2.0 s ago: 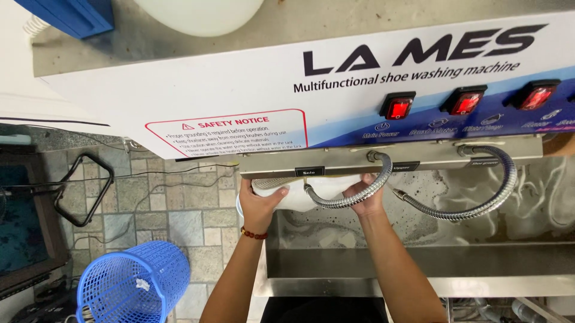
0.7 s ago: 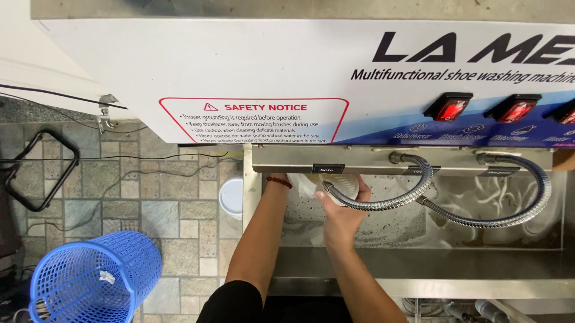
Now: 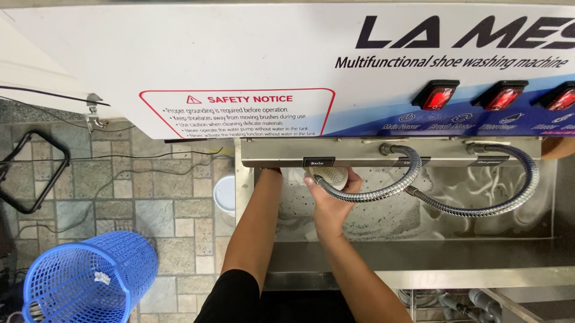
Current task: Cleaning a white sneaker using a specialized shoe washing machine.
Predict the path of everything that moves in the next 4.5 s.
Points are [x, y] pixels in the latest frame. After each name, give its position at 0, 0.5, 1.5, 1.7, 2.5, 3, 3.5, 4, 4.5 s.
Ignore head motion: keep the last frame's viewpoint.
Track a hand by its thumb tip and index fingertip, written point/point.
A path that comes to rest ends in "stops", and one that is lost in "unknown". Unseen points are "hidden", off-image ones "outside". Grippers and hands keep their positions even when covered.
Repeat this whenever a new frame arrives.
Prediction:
white sneaker: [323, 178] [327, 177] [334, 175] [341, 181] [345, 211] [355, 206] [343, 181] [356, 183] [372, 184]
left hand: [274, 138]/[285, 131] [266, 144]/[275, 140] [270, 137]/[278, 131] [275, 134]/[283, 128] [278, 149]/[290, 142] [287, 171]/[297, 161] [315, 194]/[302, 167] [312, 175]/[298, 148] [322, 168]/[314, 150]
right hand: [309, 179]/[343, 168] [303, 163]/[316, 161] [323, 178]/[349, 165] [331, 192]/[359, 177] [344, 252]/[386, 233] [390, 252]/[404, 211] [399, 191]/[393, 165] [406, 200]/[406, 166] [419, 199]/[420, 169]

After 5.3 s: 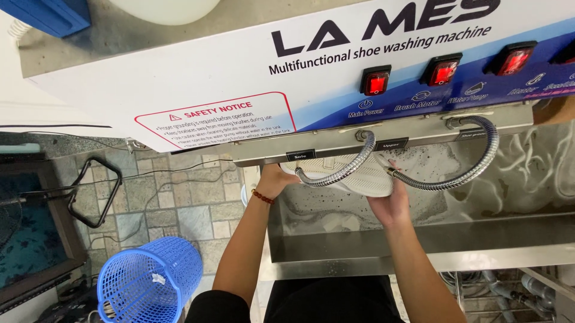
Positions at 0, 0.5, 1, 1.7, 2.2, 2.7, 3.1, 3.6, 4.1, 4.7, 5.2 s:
white sneaker: [343, 174] [321, 172] [293, 178] [284, 192] [281, 207] [292, 201] [321, 205] [305, 201] [307, 198] [311, 209] [313, 194]
left hand: [303, 179]/[299, 156] [297, 186]/[281, 165] [283, 196]/[258, 172] [288, 220]/[257, 206] [288, 233]/[258, 228] [307, 231]/[272, 213] [294, 171]/[296, 153] [282, 167]/[296, 163] [286, 165]/[297, 160] [294, 180]/[293, 165] [282, 166]/[287, 154]
right hand: [395, 165]/[377, 156] [381, 150]/[364, 143] [351, 130]/[333, 127] [329, 124]/[309, 128] [311, 130]/[292, 133] [310, 162]/[298, 161] [321, 152]/[309, 149] [318, 151]/[305, 151] [323, 147]/[308, 147] [304, 177]/[305, 166] [323, 224]/[337, 189]

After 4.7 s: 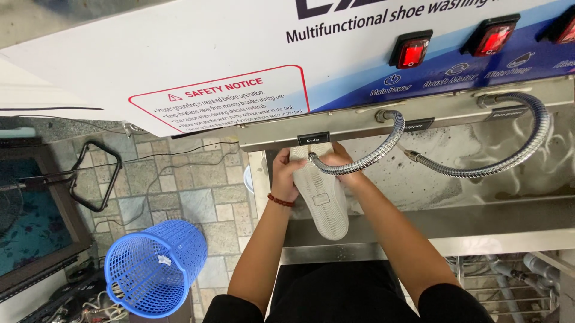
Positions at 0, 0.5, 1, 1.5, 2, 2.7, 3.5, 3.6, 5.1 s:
white sneaker: [321, 192] [323, 176] [324, 170] [334, 178] [343, 175] [341, 178] [341, 166] [337, 157] [371, 195]
left hand: [302, 161]/[301, 144] [288, 146]/[294, 132] [270, 120]/[292, 103] [280, 121]/[299, 108] [302, 135]/[316, 133] [298, 124]/[312, 120] [287, 108]/[308, 101] [286, 109]/[305, 102] [324, 175]/[338, 156]
right hand: [313, 157]/[313, 145] [335, 207]/[351, 170] [325, 192]/[345, 164] [334, 201]/[357, 179] [354, 210]/[376, 177] [344, 214]/[369, 183] [331, 181]/[366, 160] [326, 169]/[358, 147] [455, 225]/[498, 183]

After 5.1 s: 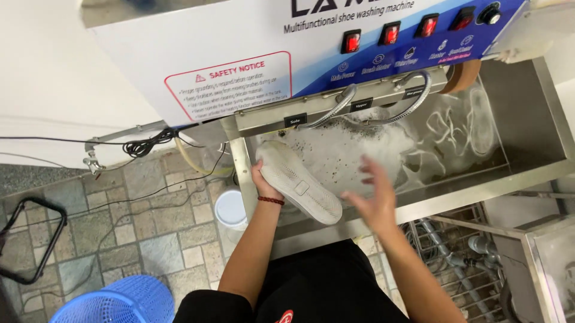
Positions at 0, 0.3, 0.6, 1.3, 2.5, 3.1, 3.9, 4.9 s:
white sneaker: [298, 183] [305, 197] [286, 202] [324, 192] [372, 143] [368, 138] [362, 144] [358, 140]
flexible metal hose with nozzle: [406, 111] [424, 125] [411, 148] [404, 155] [419, 140] stops
left hand: [259, 162]/[274, 150] [266, 175]/[278, 157] [248, 190]/[258, 173] [279, 178]/[294, 162] [314, 119]/[330, 114] [313, 121]/[326, 112] [306, 131]/[326, 118] [326, 138]/[329, 140]
right hand: [342, 192]/[366, 158] [395, 124]/[397, 122] [397, 144]/[393, 137] [382, 150]/[383, 145] [396, 143]/[405, 137] [405, 129]/[411, 119] [391, 158]/[398, 134] [402, 121]/[396, 121]

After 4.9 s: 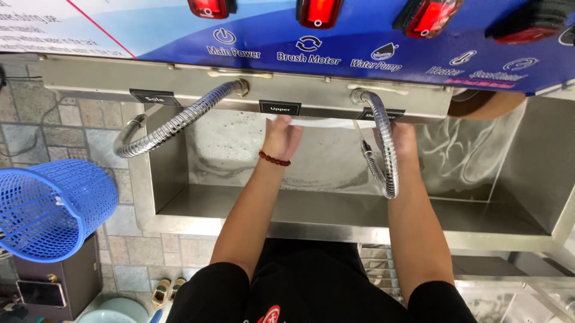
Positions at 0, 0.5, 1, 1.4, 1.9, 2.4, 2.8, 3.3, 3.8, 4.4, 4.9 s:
white sneaker: [328, 123] [310, 127] [308, 132] [318, 129] [312, 124] [306, 121] [308, 120] hidden hidden [364, 129] [378, 129]
left hand: [286, 115]/[292, 117] [265, 132]/[284, 110] [268, 147]/[277, 117] [274, 133]/[295, 116] [252, 119]/[273, 103] [236, 98]/[262, 78] [236, 89]/[265, 70] [236, 91]/[265, 73] [240, 94]/[266, 80] [269, 91]/[298, 82] [279, 89]/[317, 80]
right hand: [391, 106]/[384, 102] [370, 111]/[367, 106] [372, 121]/[369, 104] [383, 123]/[386, 97] [365, 118]/[370, 101] [349, 118]/[356, 105] [340, 118]/[353, 103] [333, 121]/[345, 110] [341, 120]/[352, 104] [381, 131]/[405, 105] [399, 135]/[436, 104]

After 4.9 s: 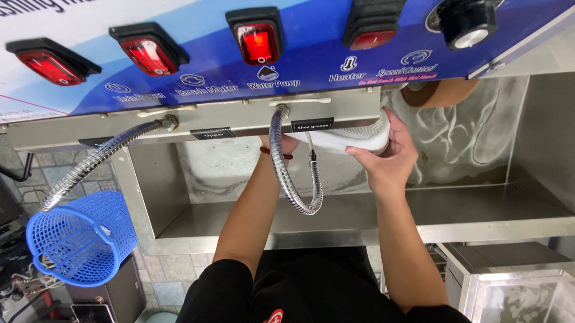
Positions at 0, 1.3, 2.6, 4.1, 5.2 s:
white sneaker: [340, 138] [345, 141] [345, 150] [363, 155] [350, 156]
left hand: [246, 110]/[282, 95] [261, 110]/[295, 102] [264, 128]/[301, 115] [284, 123]/[300, 114] [259, 123]/[276, 115]
right hand: [348, 146]/[382, 109] [356, 152]/[396, 112] [367, 172]/[407, 133] [395, 190]/[432, 151] [387, 186]/[417, 142]

